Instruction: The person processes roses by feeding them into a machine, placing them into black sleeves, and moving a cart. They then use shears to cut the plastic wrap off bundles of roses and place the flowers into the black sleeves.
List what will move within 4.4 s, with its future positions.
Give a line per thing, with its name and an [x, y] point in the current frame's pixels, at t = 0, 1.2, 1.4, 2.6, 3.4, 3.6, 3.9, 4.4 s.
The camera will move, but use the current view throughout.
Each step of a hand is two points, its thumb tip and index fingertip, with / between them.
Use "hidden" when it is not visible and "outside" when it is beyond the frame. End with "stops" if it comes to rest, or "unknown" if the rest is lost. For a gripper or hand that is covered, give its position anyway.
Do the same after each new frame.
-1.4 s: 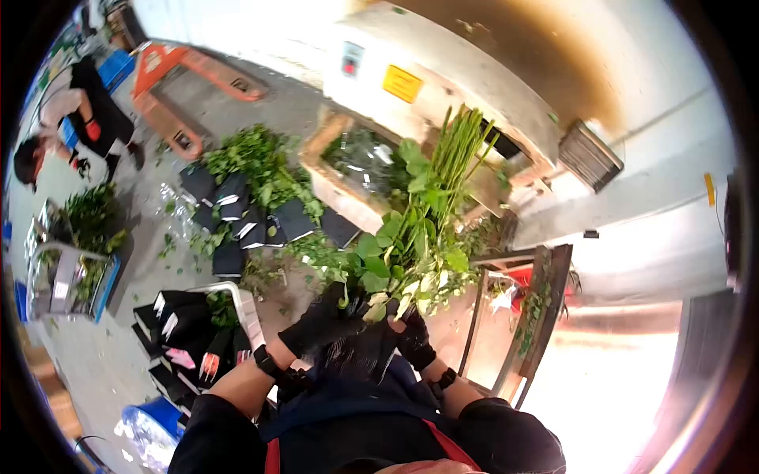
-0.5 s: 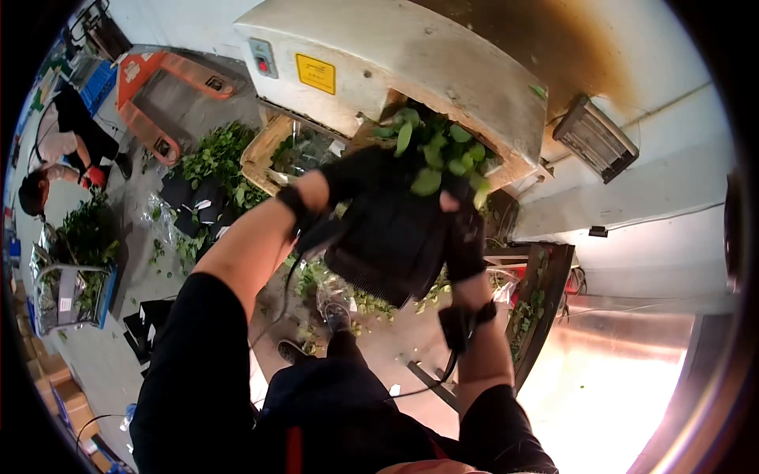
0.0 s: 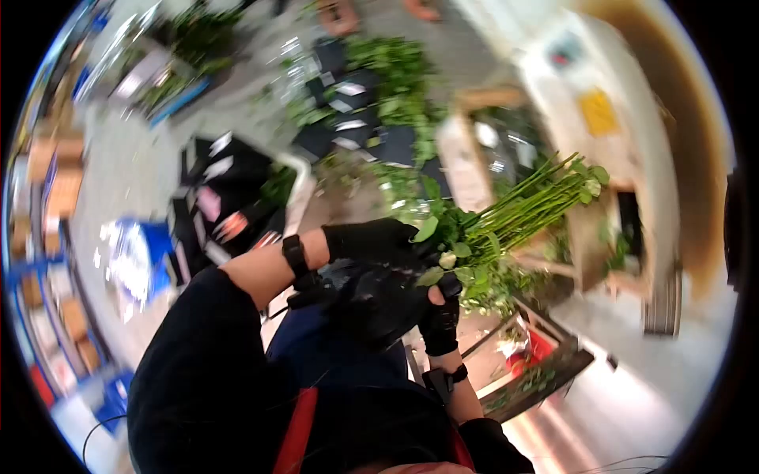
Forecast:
rose bunch in black sleeves: [409, 275] [243, 190] [241, 181] [241, 181] [241, 181] [241, 181] [241, 181] hidden
rose bunch in black sleeves: [353, 124] [353, 124] [353, 124] [365, 103] [382, 145] [365, 197] [376, 233] [450, 284]
left hand: [409, 261]/[415, 252] [248, 234]/[251, 226] [254, 245]/[254, 232] [342, 60]/[338, 64] [339, 104]/[348, 106] [314, 170]/[324, 174] [316, 210]/[332, 202] [435, 307]/[459, 296]
right hand: [433, 287]/[434, 268] [268, 196]/[260, 204] [273, 185]/[272, 190] [383, 81]/[382, 79] [378, 115]/[384, 101] [360, 197]/[363, 185] [372, 263]/[382, 232] [421, 349]/[458, 331]

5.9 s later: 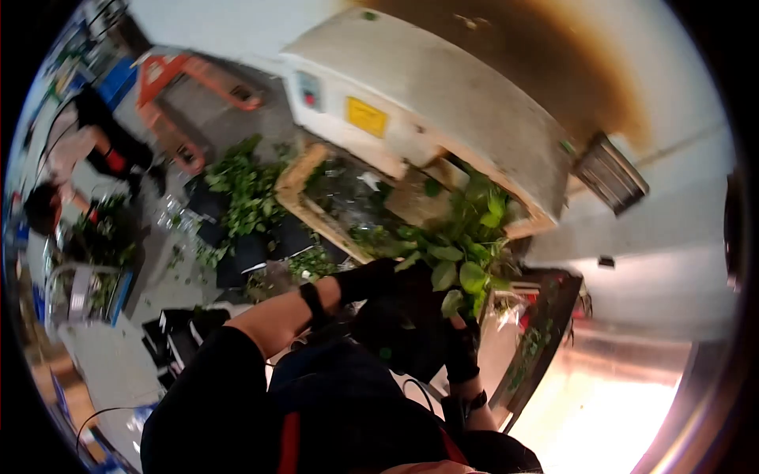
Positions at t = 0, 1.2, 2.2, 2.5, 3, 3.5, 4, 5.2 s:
rose bunch in black sleeves: [421, 302] [173, 359] [185, 273] [176, 281] [179, 280] [188, 300] [179, 308] hidden
orange rose bundle in black sleeve: hidden [168, 375] [198, 341] [202, 342] [205, 340] [203, 338] [215, 384] [215, 384]
left hand: [413, 282]/[422, 267] [150, 384]/[145, 371] [153, 329]/[152, 333] [154, 331]/[151, 330] [158, 330]/[155, 329] [158, 333]/[153, 327] [159, 337]/[157, 336] [155, 285]/[150, 281]
right hand: [463, 317]/[459, 303] [171, 354]/[179, 348] [178, 246]/[188, 250] [165, 263]/[175, 268] [169, 261]/[180, 265] [176, 264]/[187, 267] [165, 281]/[178, 283] [244, 244]/[250, 244]

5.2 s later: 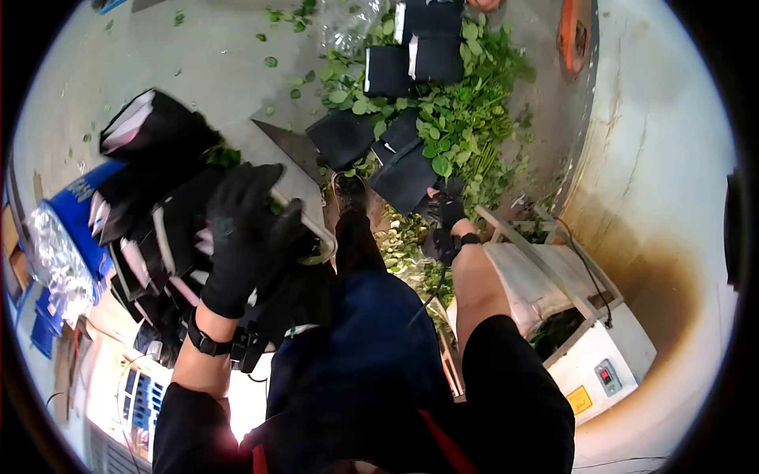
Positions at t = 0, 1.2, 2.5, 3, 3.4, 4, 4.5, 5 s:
rose bunch in black sleeves: [346, 136] [389, 162] [379, 470] [428, 471] [428, 446] [449, 456] [488, 471] [512, 432]
left hand: [294, 209]/[283, 174] [365, 151]/[366, 151] [370, 463]/[378, 450] outside/[435, 465] [428, 448]/[436, 437] [467, 455]/[467, 448] outside/[505, 465] [534, 444]/[534, 437]
right hand: [428, 193]/[426, 189] [432, 137]/[428, 137] outside/[405, 463] [431, 470]/[435, 460] [431, 453]/[430, 440] [448, 464]/[442, 455] outside/[490, 471] [520, 442]/[522, 435]

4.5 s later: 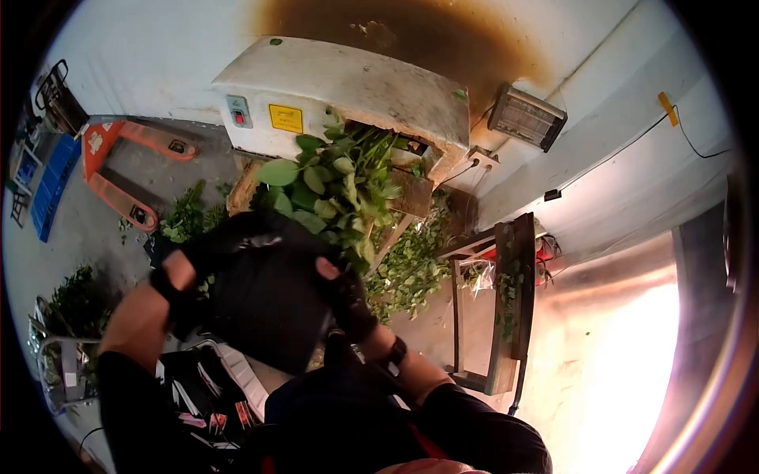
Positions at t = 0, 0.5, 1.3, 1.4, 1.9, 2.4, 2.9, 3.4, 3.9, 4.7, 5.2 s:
rose bunch in black sleeves: [285, 261] [378, 193] [320, 293] [293, 318] [204, 459] [226, 458] stops
rose bunch in black sleeves: [299, 254] [299, 254] [299, 254] [299, 254] [299, 254] [299, 254] [299, 254] [301, 260] [286, 269] [204, 278] [224, 327]
left hand: [278, 238]/[282, 229] [371, 147]/[379, 148] [300, 281]/[299, 276] [265, 323]/[263, 318] [197, 471]/[198, 466] [209, 469]/[204, 472] [184, 283]/[181, 273] [191, 283]/[191, 275] [187, 285]/[185, 277] [163, 269]/[164, 264] [186, 350]/[180, 324]
right hand: [322, 257]/[317, 251] [412, 165]/[405, 165] [334, 289]/[331, 293] [303, 320]/[305, 323] [200, 416]/[206, 410] [240, 327]/[247, 325] [262, 265]/[265, 262] [279, 257]/[282, 242] [265, 266]/[270, 261] [188, 250]/[191, 247] [204, 338]/[210, 315]

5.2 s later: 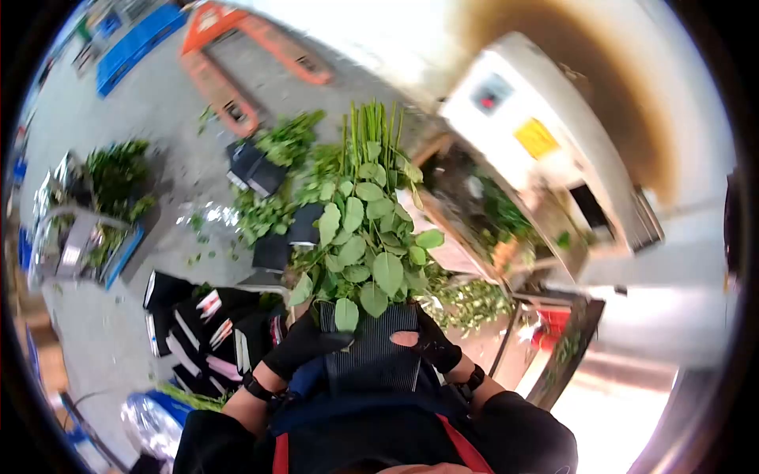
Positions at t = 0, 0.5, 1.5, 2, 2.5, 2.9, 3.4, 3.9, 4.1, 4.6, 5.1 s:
rose bunch in black sleeves: [370, 308] [465, 319] [510, 302] [379, 349] [245, 384] [245, 397] hidden hidden hidden [237, 393] [237, 393]
rose bunch in black sleeves: [345, 222] [345, 222] [345, 222] [345, 222] [345, 222] [345, 222] [345, 222] [326, 221] [324, 230] [352, 276] [484, 337]
left hand: [346, 338]/[339, 299] [492, 321]/[495, 312] [534, 286]/[531, 277] [330, 386]/[325, 377] [231, 422]/[240, 418] [189, 384]/[171, 378] [314, 215]/[301, 202] [299, 212]/[296, 211] [278, 238]/[280, 235] [327, 294]/[323, 267] [470, 353]/[473, 333]
right hand: [397, 338]/[393, 304] [499, 343]/[501, 331] [560, 304]/[553, 293] [378, 369]/[367, 355] [216, 398]/[224, 390] [345, 292]/[348, 297] [354, 217]/[360, 221] [335, 210]/[338, 214] [344, 208]/[342, 214] [375, 274]/[369, 262] [486, 373]/[487, 355]

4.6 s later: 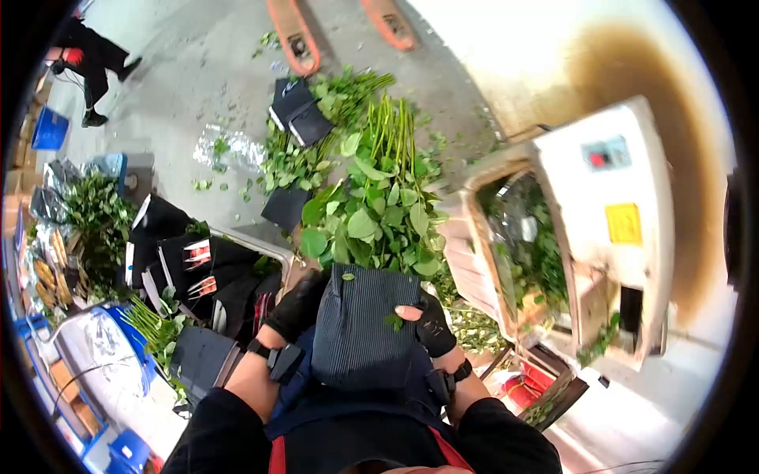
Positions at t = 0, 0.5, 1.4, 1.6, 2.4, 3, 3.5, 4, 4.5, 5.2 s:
rose bunch in black sleeves: [370, 290] [481, 406] [591, 335] [552, 372] [346, 410] [199, 407] [189, 403] hidden hidden hidden
rose bundle in black sleeve: [286, 204] [286, 204] [286, 204] [286, 204] [286, 204] [286, 204] [286, 204] [288, 203] [307, 204] [327, 337]
rose bundle in black sleeve: hidden [355, 197] [355, 197] [355, 197] [355, 197] [355, 197] [355, 197] [355, 197] [353, 183] [353, 336]
left hand: [335, 304]/[341, 274] [461, 422]/[473, 403] [629, 324]/[626, 324] [569, 366]/[570, 354] [298, 446]/[293, 419] [197, 430]/[191, 419] [133, 370]/[126, 362] [276, 190]/[267, 184] [303, 195]/[293, 193] [315, 352]/[321, 333]
right hand: [401, 308]/[396, 285] [466, 443]/[474, 425] [620, 354]/[618, 344] [580, 398]/[576, 385] [372, 419]/[366, 399] [227, 444]/[222, 435] [350, 244]/[355, 248] [361, 197]/[365, 204] [361, 184]/[363, 185] [374, 361]/[376, 336]

